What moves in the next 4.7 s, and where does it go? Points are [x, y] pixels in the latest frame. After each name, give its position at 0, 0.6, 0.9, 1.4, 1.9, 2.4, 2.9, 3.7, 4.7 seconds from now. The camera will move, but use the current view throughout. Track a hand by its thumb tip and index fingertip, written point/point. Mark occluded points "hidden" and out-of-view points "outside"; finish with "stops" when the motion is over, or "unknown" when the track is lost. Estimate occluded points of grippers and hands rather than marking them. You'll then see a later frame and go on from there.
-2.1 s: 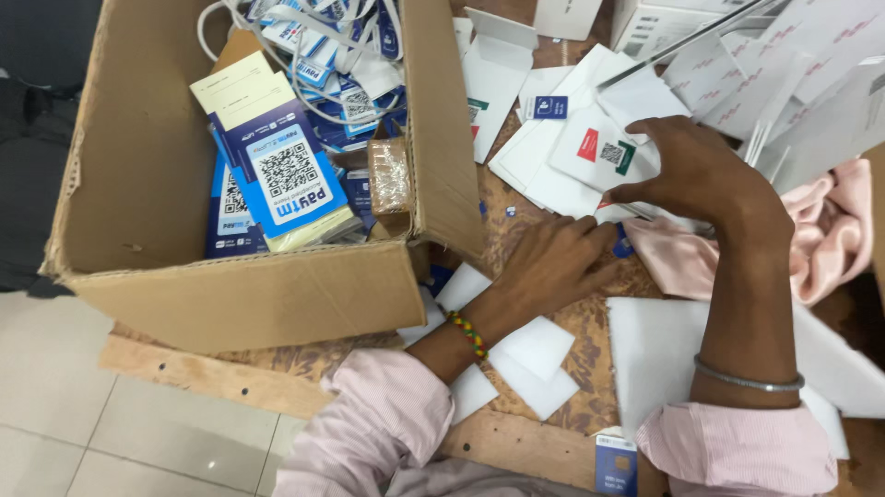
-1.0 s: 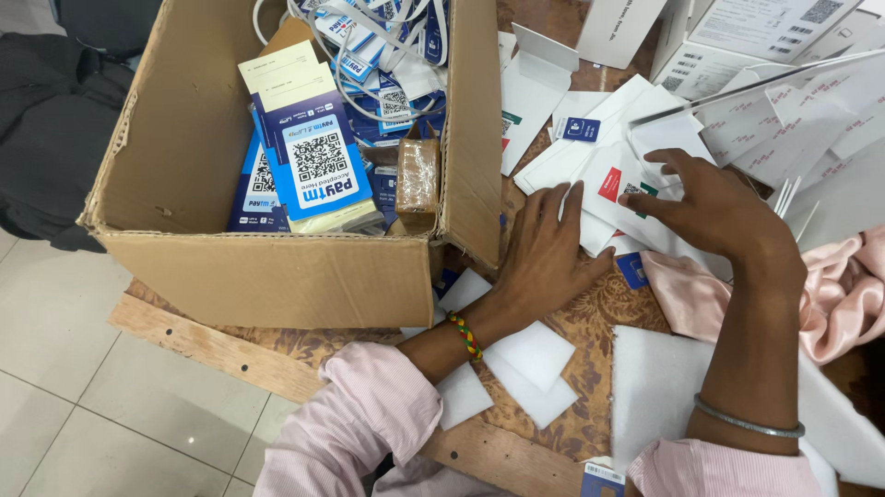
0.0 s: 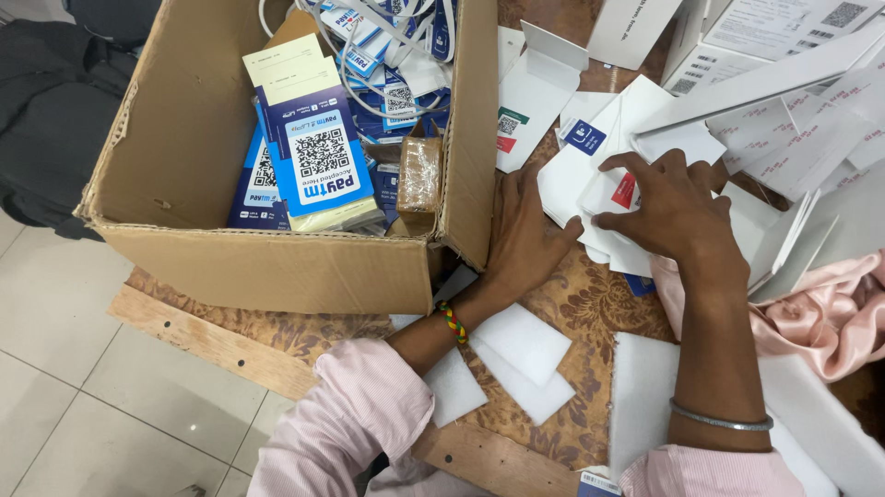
stack of plain white cards: [570, 186] [571, 191] [582, 188] [588, 176] [610, 169] [603, 169] [609, 165] [618, 160] [631, 163]
stack of red and white BharatPe QR stands: [639, 196] [644, 195] [629, 194] hidden hidden hidden hidden hidden [666, 181]
blue SIM holder card: [586, 137] [589, 142] [600, 144] [613, 129] [635, 125] hidden hidden [559, 263] [559, 263]
left hand: [578, 226]/[536, 163] [568, 214]/[544, 162] [564, 206]/[544, 163] [569, 199]/[549, 154] [572, 204]/[557, 160] [587, 240]/[558, 173] [591, 235]/[576, 178] [581, 200]/[575, 161] [563, 175]/[585, 182]
right hand: [593, 229]/[609, 170] [596, 237]/[615, 172] [579, 242]/[610, 169] [578, 218]/[616, 160] [612, 200]/[625, 154] [602, 215]/[616, 166] [608, 221]/[616, 171] [594, 244]/[614, 168] [668, 186]/[677, 127]

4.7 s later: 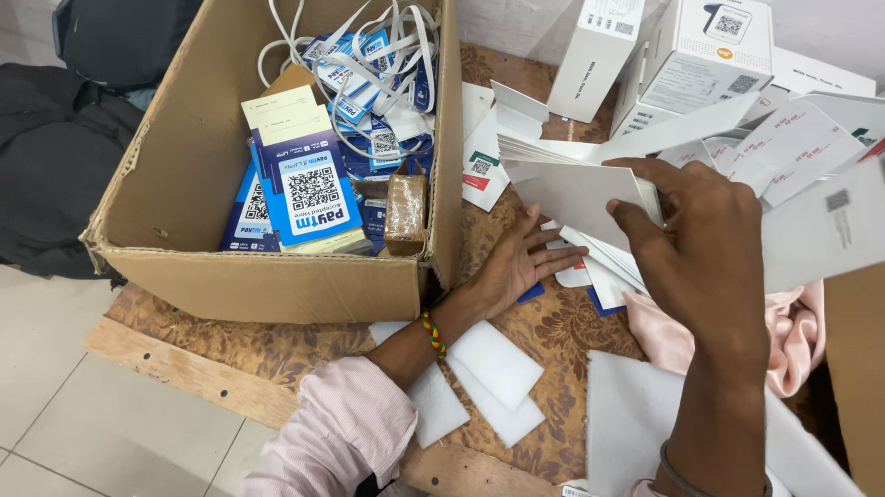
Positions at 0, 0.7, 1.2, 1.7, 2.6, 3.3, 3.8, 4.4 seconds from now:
stack of plain white cards: [588, 196] [568, 195] [536, 210] [553, 224] [626, 244] [627, 233] stops
thin stack of plain white cards: [581, 200] [561, 198] [530, 213] [546, 227] [608, 250] [607, 242] stops
left hand: [532, 206]/[551, 214] [526, 212]/[522, 178] [527, 210]/[520, 177] [573, 264]/[526, 163] [592, 329]/[592, 217] [596, 333]/[595, 216] [596, 333]/[594, 224] [598, 334]/[594, 224]
right hand: [616, 211]/[620, 163] [642, 246]/[630, 196] [573, 304]/[579, 249] [580, 254]/[605, 189] [620, 312]/[636, 161] [631, 286]/[648, 157] [632, 302]/[643, 164] [639, 299]/[654, 163]

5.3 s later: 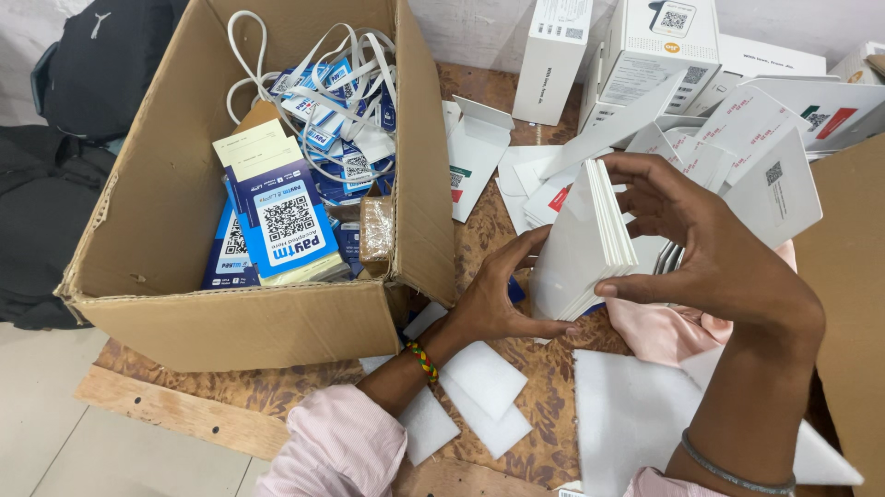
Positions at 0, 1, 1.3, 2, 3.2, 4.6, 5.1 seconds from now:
stack of plain white cards: [596, 235] [602, 234] [605, 234] [613, 231] [619, 224] hidden outside
thin stack of plain white cards: [573, 244] [575, 243] [574, 242] [573, 243] [569, 247] [547, 232] [547, 233]
left hand: [573, 336]/[558, 228] [572, 334]/[561, 228] [572, 332]/[560, 229] [572, 330]/[558, 225] [569, 326]/[558, 225] [565, 306]/[565, 223] [565, 304]/[564, 221]
right hand: [602, 297]/[597, 163] [609, 294]/[607, 164] [610, 296]/[608, 164] [614, 297]/[611, 167] [591, 316]/[589, 157] unknown

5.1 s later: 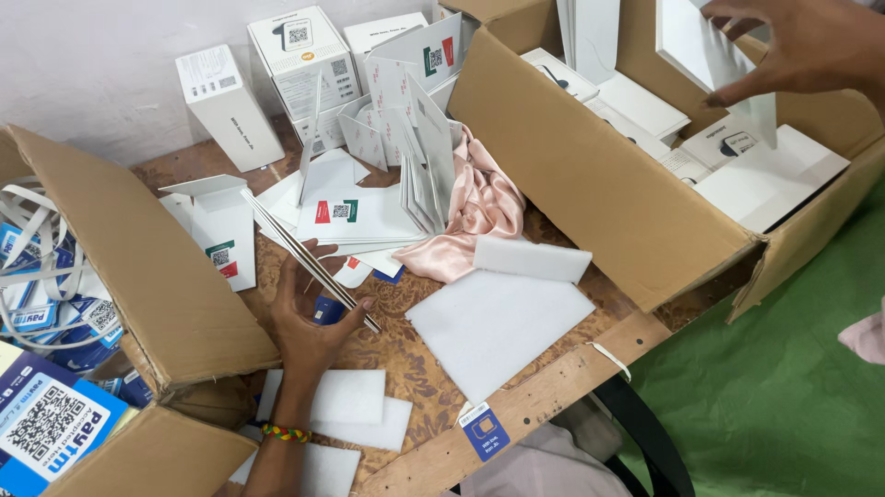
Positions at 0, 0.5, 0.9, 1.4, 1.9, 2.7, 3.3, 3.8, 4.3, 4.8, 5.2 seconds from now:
stack of plain white cards: [712, 66] [718, 168] [736, 187] [748, 172] hidden hidden [763, 178] [763, 178] hidden hidden hidden
thin stack of plain white cards: [312, 261] [311, 262] [305, 261] [308, 260] [325, 251] [333, 249] [355, 270] [714, 108] [738, 176] [746, 184] [756, 179]
left hand: [370, 302]/[319, 243] [369, 304]/[317, 244] [368, 302]/[315, 243] [369, 302]/[316, 243] [375, 303]/[314, 243] [374, 306]/[311, 238] [382, 307]/[332, 236] [369, 281]/[351, 249] [369, 280]/[359, 257] [371, 279]/[363, 262] [371, 280]/[365, 266]
right hand: [718, 112]/[722, 14] [756, 199]/[693, 135] [771, 221]/[701, 163] [722, 182]/[711, 153] [583, 245]/[540, 177] [358, 313]/[312, 229] [419, 303]/[336, 199] [768, 142]/[707, 74] [799, 194]/[715, 147] [760, 193]/[720, 158] [732, 166]/[724, 161]

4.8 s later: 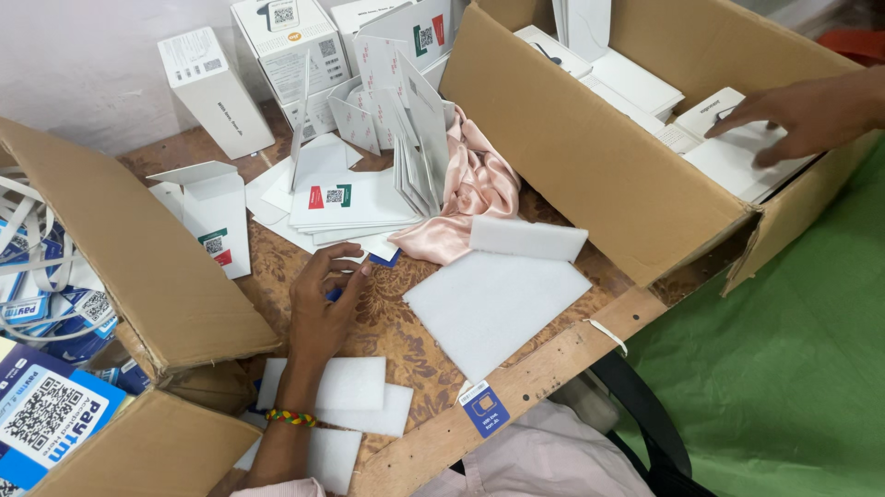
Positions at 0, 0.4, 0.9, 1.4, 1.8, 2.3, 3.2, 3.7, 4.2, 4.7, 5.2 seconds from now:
stack of red and white BharatPe QR stands: [343, 199] [343, 199] [343, 199] [343, 199] [343, 199] [320, 198] [337, 224] [310, 203] [326, 204] [311, 234] [287, 245]
left hand: [367, 266]/[359, 248] [367, 267]/[361, 252] [377, 283]/[367, 266] [386, 295]/[376, 284] [390, 294]/[379, 297] [342, 267]/[331, 264] [314, 254]/[274, 245] [291, 253]/[246, 234] [382, 277]/[300, 223] [380, 279]/[279, 225] [371, 281]/[278, 226]
right hand: [753, 164]/[713, 130] [726, 138]/[717, 133] [562, 235]/[553, 206] [355, 271]/[342, 251] [323, 265]/[313, 254] [339, 236]/[339, 183] [352, 267]/[347, 188] [332, 223]/[321, 162] [382, 178]/[335, 161] [356, 244]/[311, 217] [334, 279]/[292, 227]

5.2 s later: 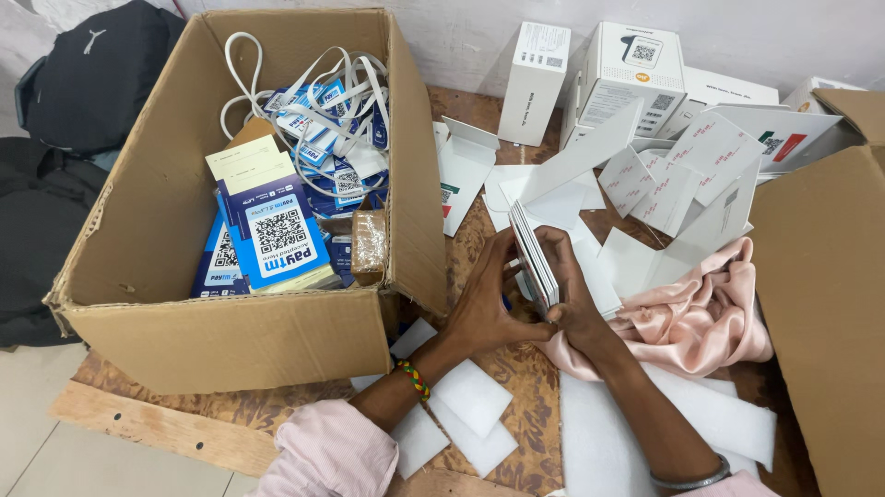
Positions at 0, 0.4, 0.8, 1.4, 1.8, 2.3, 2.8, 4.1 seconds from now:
stack of red and white BharatPe QR stands: [534, 255] [520, 243] [488, 227] [476, 224] [476, 222] [478, 223] [480, 227] [488, 214]
tiny SIM chip: hidden hidden hidden hidden hidden hidden [519, 155] [577, 244]
left hand: [554, 329]/[519, 225] [545, 299]/[479, 211] [523, 267]/[449, 202] [515, 259]/[433, 206] [515, 262]/[435, 208] [516, 264]/[439, 209] [515, 266]/[439, 209] [530, 262]/[446, 193]
right hand: [550, 314]/[530, 236] [517, 335]/[539, 289] [581, 360]/[578, 328] [563, 193]/[543, 178] [539, 158]/[532, 146] [537, 172]/[519, 148] [533, 155]/[525, 151] [590, 250]/[585, 247]

